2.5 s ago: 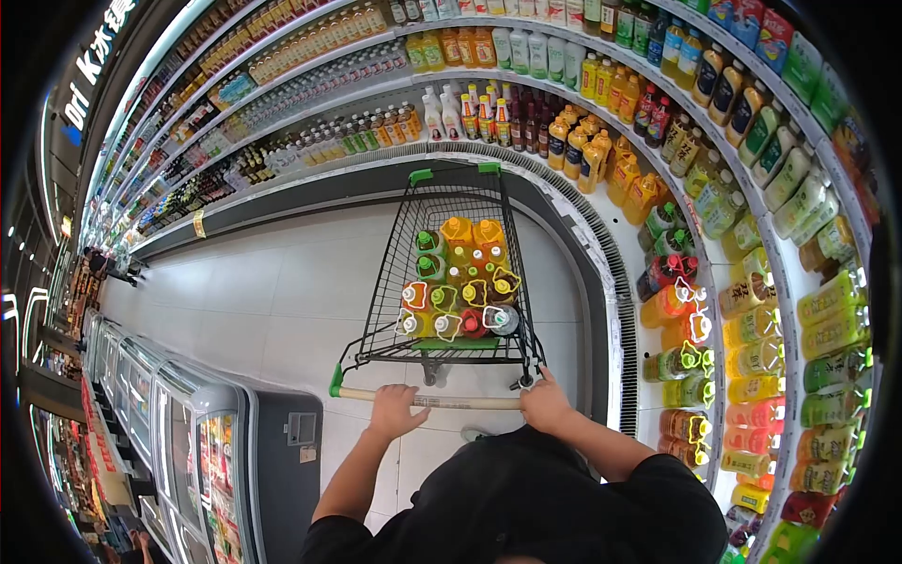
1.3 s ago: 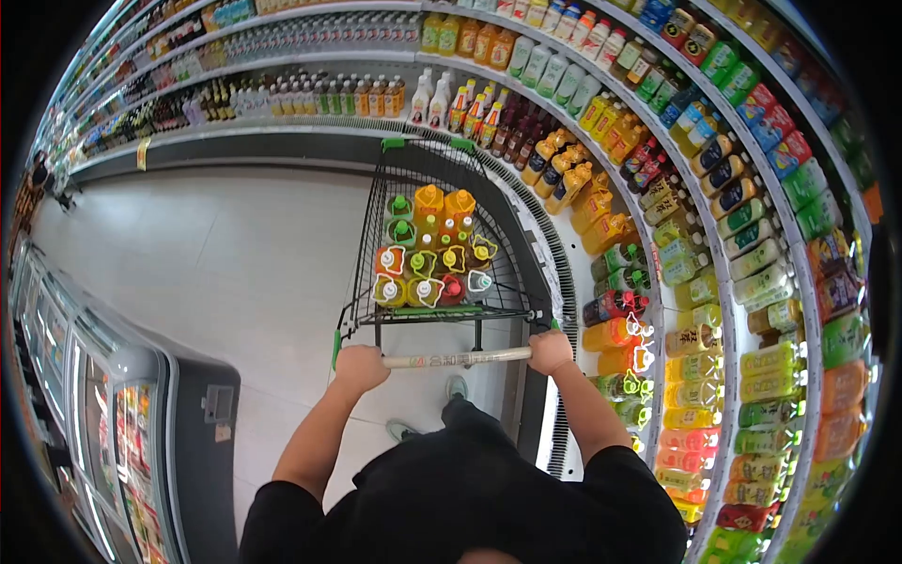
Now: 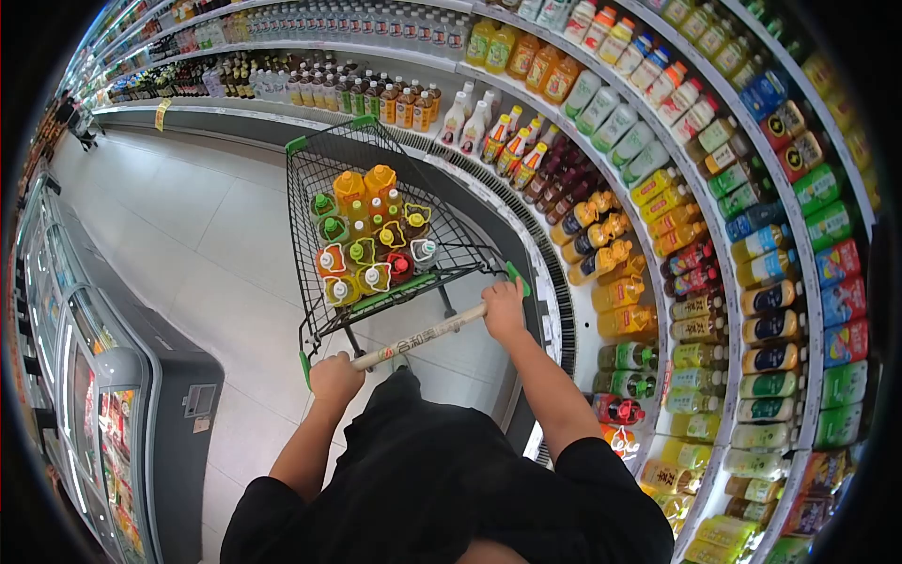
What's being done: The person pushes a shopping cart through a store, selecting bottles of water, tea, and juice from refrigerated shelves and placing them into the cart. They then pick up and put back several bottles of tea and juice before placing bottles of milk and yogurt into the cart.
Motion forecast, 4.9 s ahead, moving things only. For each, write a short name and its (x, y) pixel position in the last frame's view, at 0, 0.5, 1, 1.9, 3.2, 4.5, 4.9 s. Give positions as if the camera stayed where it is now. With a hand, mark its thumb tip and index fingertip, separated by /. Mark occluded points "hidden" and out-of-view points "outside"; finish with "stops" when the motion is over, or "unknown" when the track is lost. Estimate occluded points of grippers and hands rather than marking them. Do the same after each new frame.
shopping cart with green trim: (381, 243) (360, 221) (325, 226) (281, 212) (279, 241) stops
left hand: (357, 366)/(344, 369) (334, 315)/(324, 318) (326, 298)/(316, 303) (407, 211)/(382, 209) (555, 99)/(556, 96) (586, 101)/(577, 93) (574, 104)/(568, 94)
right hand: (489, 305)/(485, 299) (457, 249)/(451, 246) (429, 216)/(426, 215) (497, 188)/(493, 180) (586, 101)/(602, 94) (570, 107)/(585, 103) (563, 112)/(579, 104)

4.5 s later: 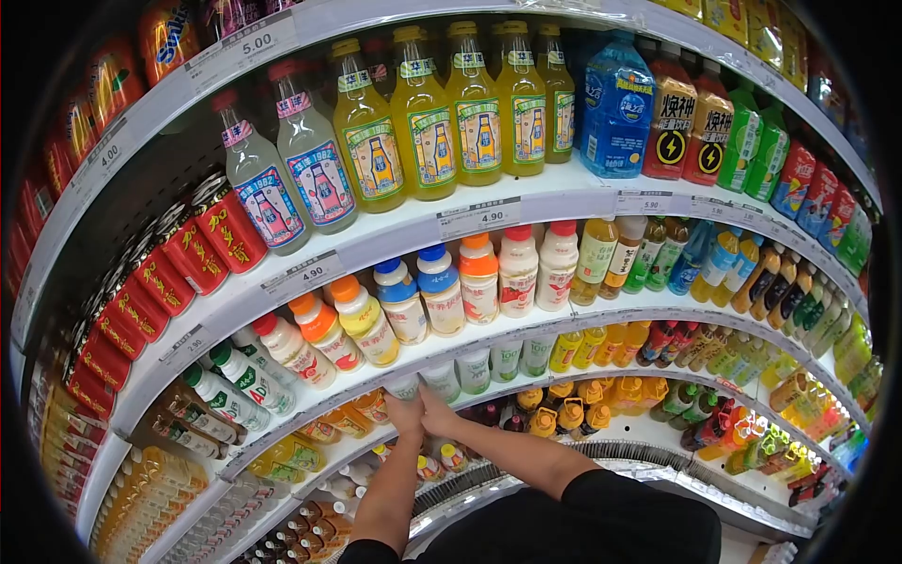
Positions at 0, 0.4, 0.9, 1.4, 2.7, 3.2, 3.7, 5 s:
pale bottle with green cap: (403, 386) (407, 402) (431, 477) outside outside outside hidden hidden
left hand: (419, 385)/(397, 385) (429, 417)/(403, 410) (454, 496)/(424, 483) outside outside outside unknown
right hand: (421, 412)/(418, 381) (434, 438)/(426, 403) (437, 488)/(424, 455) outside outside outside unknown

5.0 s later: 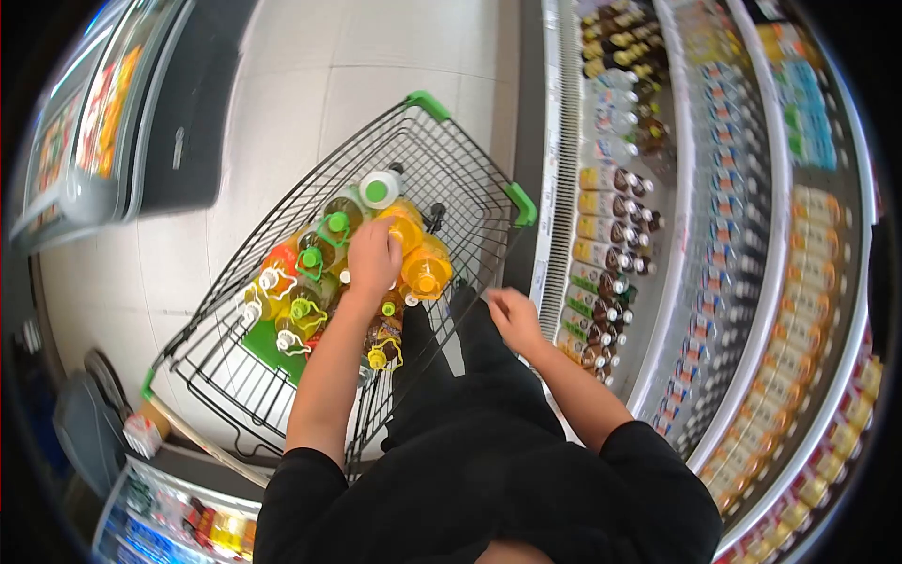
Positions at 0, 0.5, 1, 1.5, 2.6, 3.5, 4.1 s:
white tapered milk drink bottle: (552, 444) (552, 444) (552, 444) (552, 444) (554, 450) (537, 454) (589, 371)
left hand: (391, 238)/(392, 222) (493, 380)/(498, 375) (565, 495)/(567, 493) (553, 503)/(554, 500) (540, 484)/(542, 478) (538, 470)/(529, 469) (589, 407)/(582, 378)
right hand: (492, 306)/(491, 295) (551, 417)/(554, 406) (548, 517)/(550, 515) (527, 515)/(529, 513) (555, 462)/(560, 459) (536, 480)/(536, 469) (578, 450)/(602, 413)

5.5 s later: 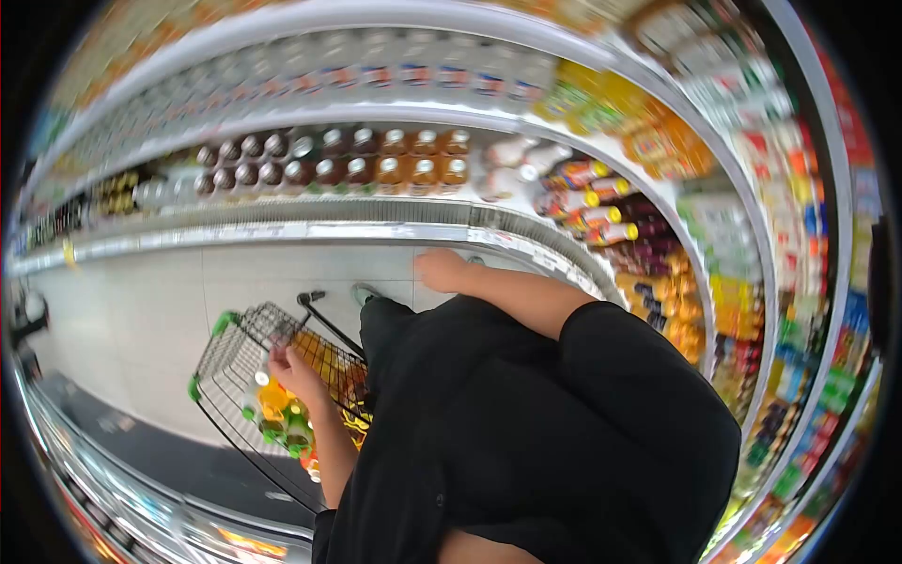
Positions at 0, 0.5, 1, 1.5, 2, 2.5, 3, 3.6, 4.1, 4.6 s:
white tapered milk drink bottle: (502, 183) (502, 183) (502, 183) (505, 186) (505, 200) (447, 258) (227, 389) (243, 384) (229, 386) hidden
left hand: (289, 348)/(278, 345) (512, 230)/(502, 229) (546, 225)/(537, 220) (512, 186)/(511, 191) (519, 210)/(521, 214) (477, 260)/(483, 258) (236, 396)/(239, 378) (245, 394)/(246, 381) (278, 399)/(278, 393) (479, 260)/(470, 251)
right hand: (425, 280)/(421, 272) (546, 234)/(548, 223) (617, 223)/(619, 216) (533, 192)/(535, 169) (521, 220)/(529, 203) (483, 280)/(480, 264) (242, 408)/(226, 387) (248, 389)/(243, 382) (328, 341)/(322, 336) (556, 268)/(556, 259)

